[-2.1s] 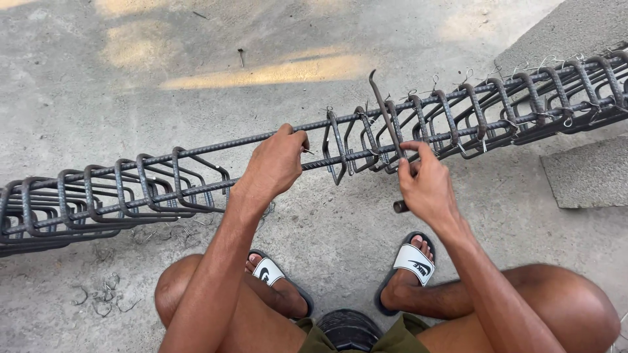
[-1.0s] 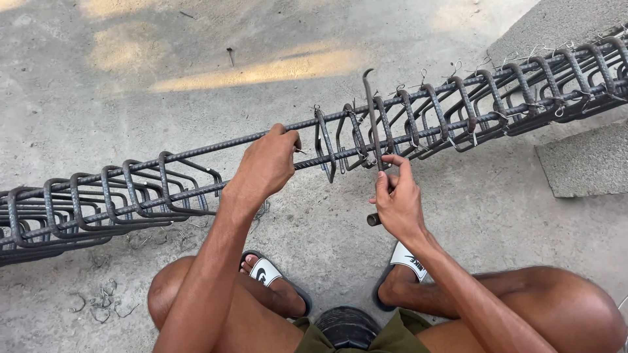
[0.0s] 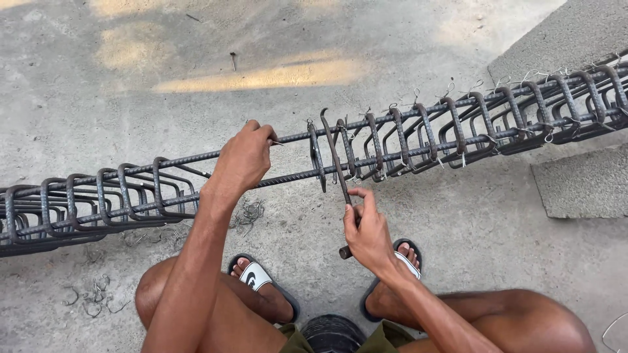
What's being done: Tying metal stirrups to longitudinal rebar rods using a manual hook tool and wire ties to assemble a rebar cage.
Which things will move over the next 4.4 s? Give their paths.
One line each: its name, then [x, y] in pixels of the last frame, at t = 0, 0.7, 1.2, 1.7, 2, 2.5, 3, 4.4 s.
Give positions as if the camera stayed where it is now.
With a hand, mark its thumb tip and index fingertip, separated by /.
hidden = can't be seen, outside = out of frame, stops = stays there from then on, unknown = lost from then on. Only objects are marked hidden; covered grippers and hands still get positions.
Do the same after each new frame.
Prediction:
T-handled metal hook tool: [341, 176] [378, 143] [386, 147] [390, 151] [392, 154] [395, 149] stops
thin tie wire: [277, 143] [271, 138] [264, 141] stops
left hand: [267, 144]/[269, 146] [260, 139]/[264, 141] [254, 142]/[258, 144] stops
right hand: [349, 209]/[349, 194] [389, 175]/[387, 156] [400, 179]/[394, 164] [404, 183]/[397, 165] [404, 182]/[398, 164] [408, 177]/[403, 161] stops

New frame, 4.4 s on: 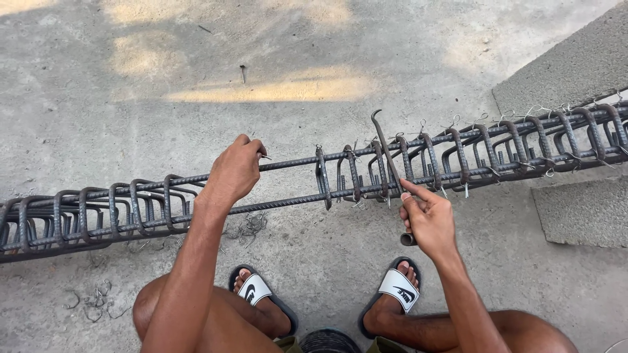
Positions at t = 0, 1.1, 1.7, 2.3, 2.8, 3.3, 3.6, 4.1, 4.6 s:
T-handled metal hook tool: [394, 173] [392, 163] [404, 157] [416, 150] [412, 143] [409, 153] stops
thin tie wire: [266, 157] [282, 161] [263, 195] [315, 186] [330, 188] [346, 186] [351, 193] [352, 170] [361, 191]
left hand: [256, 157]/[259, 158] [274, 164]/[278, 163] [256, 195]/[256, 199] [305, 189]/[309, 187] [320, 190]/[323, 188] [340, 190]/[346, 167] [347, 192]/[354, 169] [348, 180]/[355, 187] [357, 194]/[349, 209]
right hand: [408, 198]/[402, 183] [401, 208]/[396, 177] [410, 203]/[411, 173] [423, 190]/[424, 172] [422, 180]/[420, 164] [377, 200]/[373, 179] [358, 197]/[355, 191] [369, 185]/[368, 181] [361, 197]/[356, 191]

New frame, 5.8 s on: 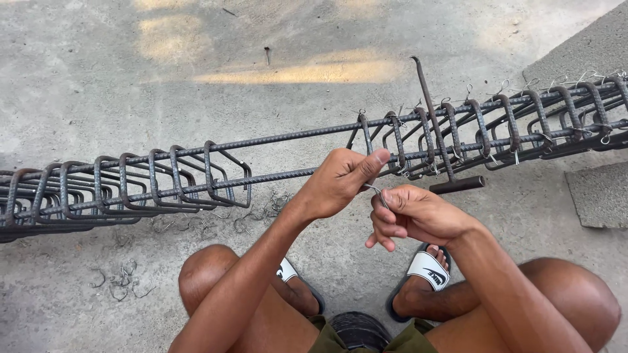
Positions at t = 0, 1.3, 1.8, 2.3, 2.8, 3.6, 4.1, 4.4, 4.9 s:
thin tie wire: [375, 189] [370, 204] [383, 267] [402, 270] [371, 218] [388, 161] [382, 173] [375, 161] [369, 167]
left hand: [384, 153]/[353, 194] [381, 181]/[361, 219] [380, 250]/[375, 281] [394, 247]/[389, 282] [372, 201]/[369, 249] [382, 153]/[363, 182] [373, 180]/[340, 195] [364, 145]/[357, 173] [365, 154]/[355, 175]
right hand: [387, 186]/[395, 220] [372, 201]/[386, 242] [387, 270]/[408, 293] [395, 264]/[422, 288] [367, 217]/[388, 254] [400, 141]/[413, 186] [378, 166]/[412, 198] [382, 173]/[376, 196] [375, 182]/[386, 190]

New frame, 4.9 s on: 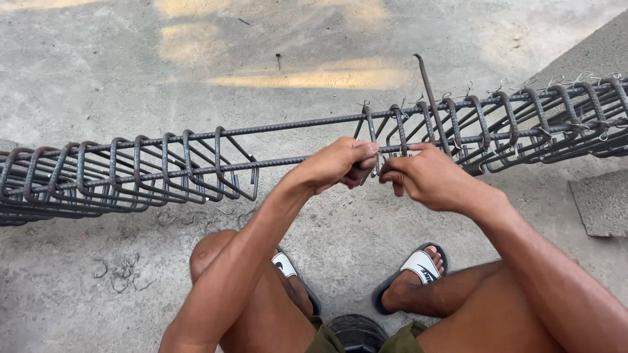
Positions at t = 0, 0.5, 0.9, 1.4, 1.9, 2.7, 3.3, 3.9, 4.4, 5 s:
thin tie wire: [380, 160] [385, 198] [378, 173] [372, 173] [375, 162] [378, 149] [387, 149] [383, 149] [383, 153] [380, 162]
left hand: [377, 146]/[366, 166] [375, 197]/[360, 209] [372, 169]/[352, 189] [363, 168]/[348, 191] [367, 151]/[350, 177] [375, 142]/[360, 161] [377, 146]/[355, 160] [371, 136]/[349, 165] [380, 129]/[361, 155] [372, 159]/[362, 178]
right hand: [385, 176]/[395, 185] [402, 202]/[412, 208] [387, 187]/[396, 182] [383, 190]/[388, 188] [383, 165]/[394, 165] [383, 146]/[404, 144] [396, 140]/[408, 133] [394, 158]/[399, 150] [398, 160]/[389, 162] [391, 163]/[395, 161]

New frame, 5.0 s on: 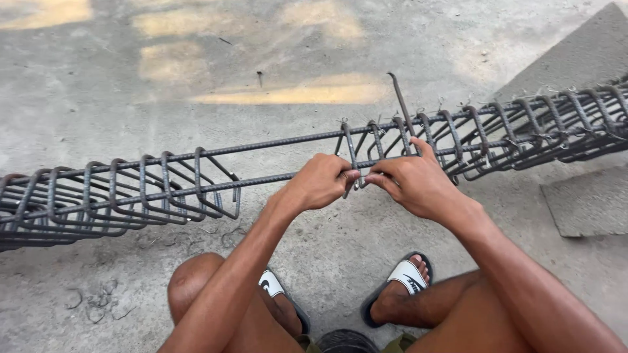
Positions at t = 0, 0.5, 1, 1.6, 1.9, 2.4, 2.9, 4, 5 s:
thin tie wire: [361, 177] [362, 167] [360, 169] [359, 155] [363, 163] [368, 174] [372, 194] [363, 180] [357, 151]
left hand: [353, 176]/[344, 194] [361, 158]/[351, 176] [348, 156]/[342, 181] [347, 138]/[345, 173] [352, 148]/[355, 183] [363, 154]/[344, 184] [364, 166]/[342, 191] [356, 161]/[335, 189] [340, 133]/[335, 164]
right hand: [371, 178]/[376, 175] [372, 160]/[387, 164] [373, 170]/[383, 176] [367, 154]/[386, 158] [377, 157]/[392, 170] [384, 179]/[372, 197] [377, 204]/[360, 213] [375, 178]/[385, 206] [379, 146]/[381, 153]

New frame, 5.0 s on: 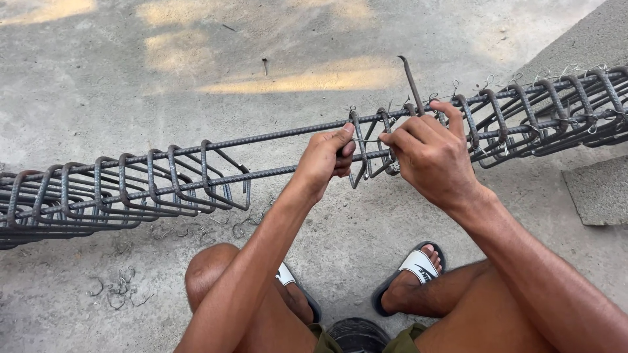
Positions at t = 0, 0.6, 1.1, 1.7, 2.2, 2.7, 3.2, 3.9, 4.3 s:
thin tie wire: [367, 140] [371, 134] [367, 133] [370, 164] [372, 159] [376, 152] [395, 180] [377, 172] [375, 165]
left hand: [349, 122]/[345, 154] [331, 116]/[326, 144] [331, 119]/[326, 145] [348, 130]/[330, 159] [356, 131]/[346, 161] [355, 129]/[353, 160] [343, 152]/[334, 159] [354, 150]/[353, 158] [355, 147]/[349, 155]
right hand: [390, 135]/[392, 142] [406, 139]/[408, 132] [406, 131]/[406, 134] [395, 185]/[392, 182] [394, 168]/[398, 169] [402, 165]/[397, 176] [429, 209]/[431, 227] [396, 187]/[396, 202] [396, 179]/[398, 196]

